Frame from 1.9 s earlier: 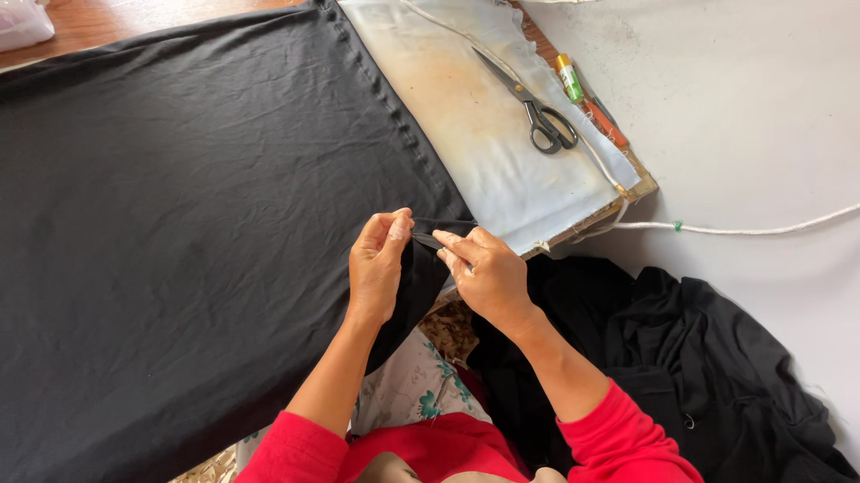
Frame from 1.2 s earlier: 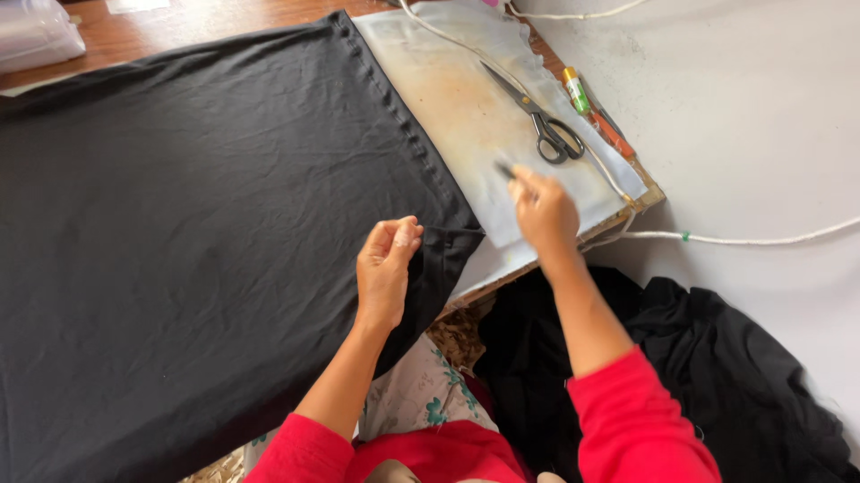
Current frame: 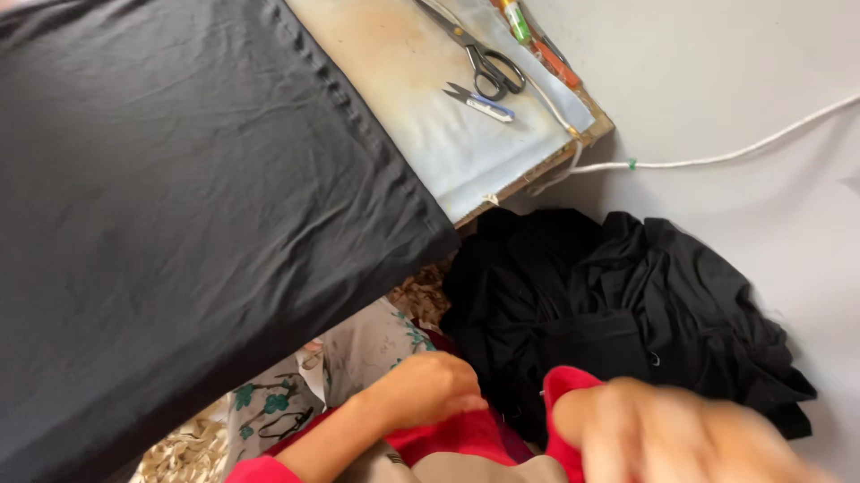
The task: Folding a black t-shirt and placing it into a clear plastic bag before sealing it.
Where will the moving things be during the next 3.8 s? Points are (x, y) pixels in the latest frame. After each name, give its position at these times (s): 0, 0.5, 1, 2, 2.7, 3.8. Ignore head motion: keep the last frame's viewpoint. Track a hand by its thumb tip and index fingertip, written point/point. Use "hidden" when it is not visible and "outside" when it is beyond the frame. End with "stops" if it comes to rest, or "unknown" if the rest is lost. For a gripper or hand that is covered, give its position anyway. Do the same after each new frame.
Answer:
black t-shirt: (175, 201) (175, 201) (274, 157) (159, 165) (104, 177) (23, 269)
blue thread snips: (481, 103) (481, 103) (481, 103) (468, 151) (392, 201) (467, 106)
left hand: (487, 413)/(472, 405) (450, 260)/(470, 245) (410, 208)/(403, 190) (363, 187)/(367, 183) (371, 191)/(375, 186) (479, 374)/(446, 366)

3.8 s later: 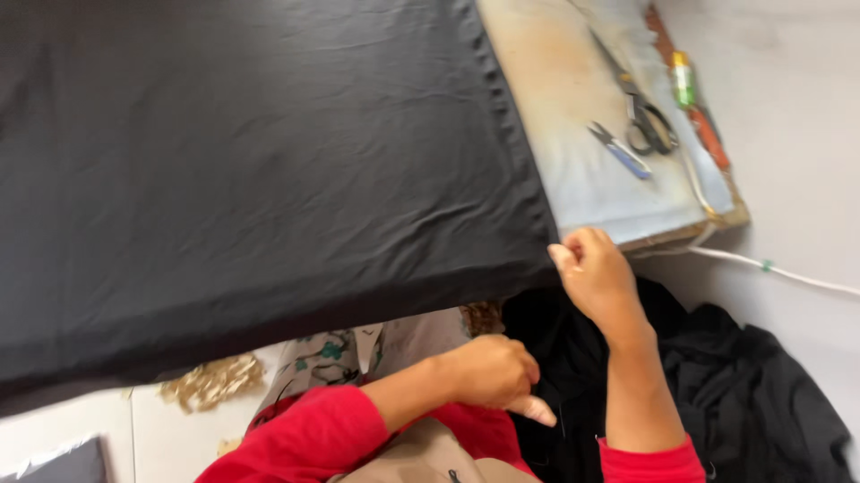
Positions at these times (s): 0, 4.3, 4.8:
black t-shirt: (242, 174) (223, 120) (192, 162)
left hand: (557, 411)/(516, 390) outside outside

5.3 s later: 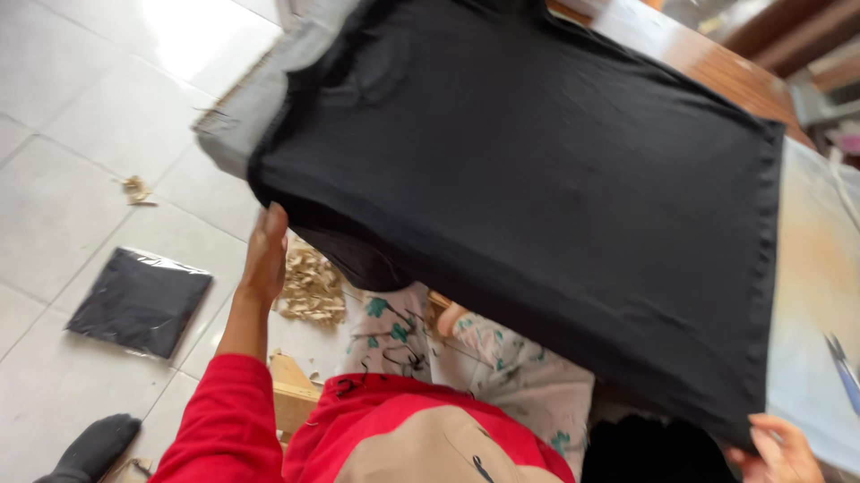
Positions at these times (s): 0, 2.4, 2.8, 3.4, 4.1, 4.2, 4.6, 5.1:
black t-shirt: (517, 201) (528, 136) (498, 113) (527, 104) (522, 107) (514, 112) stops
left hand: (288, 218)/(282, 211) (295, 98)/(293, 104) (334, 105)/(338, 92) (434, 81)/(444, 51) (516, 213)/(513, 186) (443, 179)/(444, 149) (299, 98)/(285, 67) (258, 95)/(274, 88)
right hand: (752, 441)/(751, 432) (779, 339)/(793, 346) (756, 308)/(751, 322) (753, 303)/(757, 316) (599, 228)/(594, 222) (633, 239)/(646, 215) (630, 228)/(637, 213) (473, 154)/(476, 157)

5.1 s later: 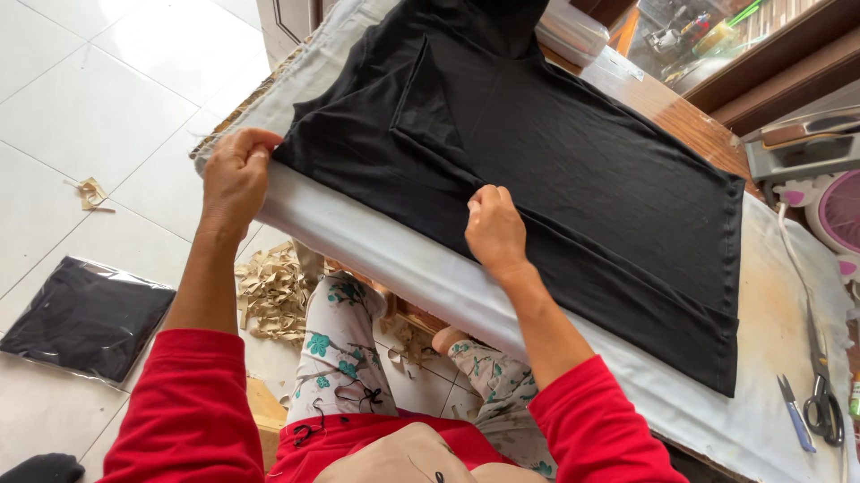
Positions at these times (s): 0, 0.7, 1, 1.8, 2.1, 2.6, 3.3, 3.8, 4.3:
black t-shirt: (517, 181) (540, 165) (539, 172) (530, 159) (536, 167) (536, 187) (521, 182) (536, 192) (538, 188)
left hand: (261, 154)/(280, 146) (305, 142)/(295, 136) (292, 144)/(282, 147) (303, 143)/(304, 126) (346, 121)/(395, 155) (360, 114)/(356, 107) (505, 127)/(495, 97) outside outside
right hand: (475, 214)/(479, 216) (368, 155)/(360, 147) (321, 143)/(319, 125) (405, 163)/(406, 119) (475, 161)/(457, 164) (479, 196)/(477, 211) (604, 187)/(618, 169) (712, 216)/(702, 199) (719, 217)/(727, 207)

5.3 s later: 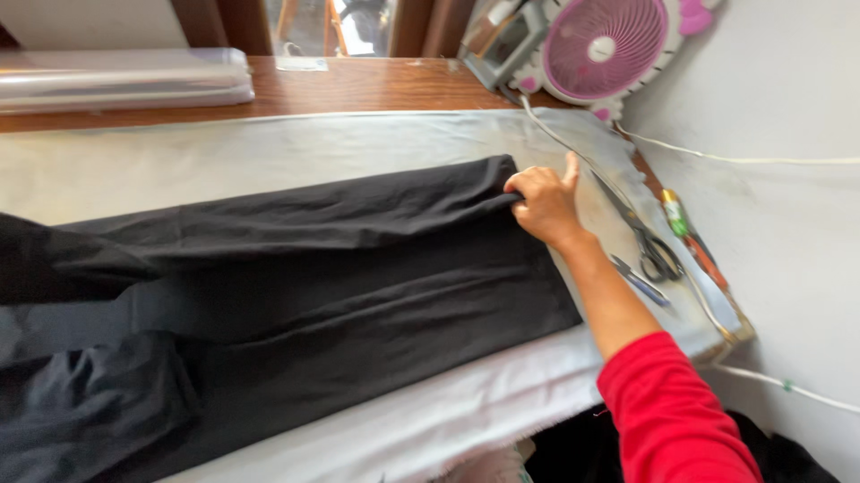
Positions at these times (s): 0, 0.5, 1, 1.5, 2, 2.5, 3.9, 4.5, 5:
black t-shirt: (255, 309) (275, 321) (220, 343) (130, 380) (110, 331) (227, 340) (235, 343) (299, 333) (300, 328)
right hand: (518, 207)/(513, 195) (553, 246)/(534, 239) (496, 265)/(478, 250) outside outside outside/(1, 298) (476, 309)/(454, 286) (568, 232)/(539, 211) (570, 281)/(548, 258)

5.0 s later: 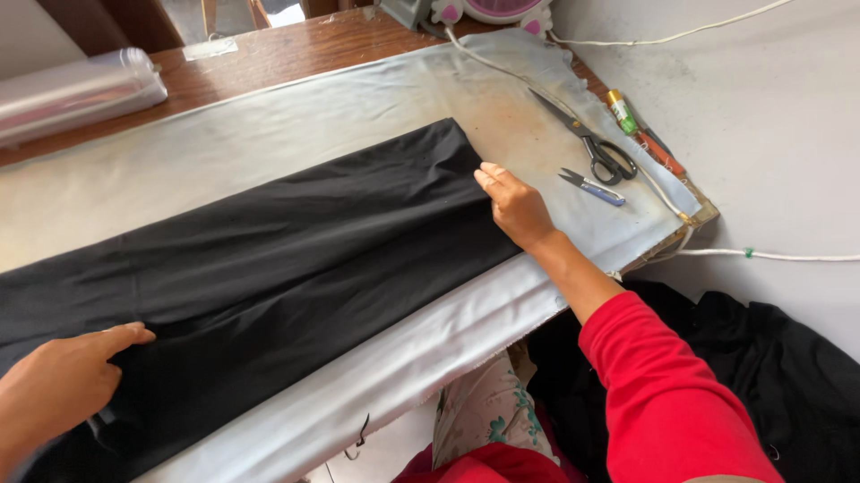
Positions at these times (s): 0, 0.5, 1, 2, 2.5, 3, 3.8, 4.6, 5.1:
black t-shirt: (242, 295) (258, 272) (188, 314) (183, 328) (213, 307) (218, 304) (214, 299) (232, 300) (207, 306)
left hand: (98, 376)/(150, 338) (361, 308)/(348, 258) (343, 312)/(331, 264) outside outside outside outside outside outside
right hand: (506, 199)/(479, 181) (346, 191)/(354, 155) (419, 194)/(432, 162) (15, 269)/(34, 277) (77, 262)/(94, 242) (69, 296)/(85, 239) (26, 324)/(29, 309) (104, 258)/(109, 271) (100, 267)/(110, 261)

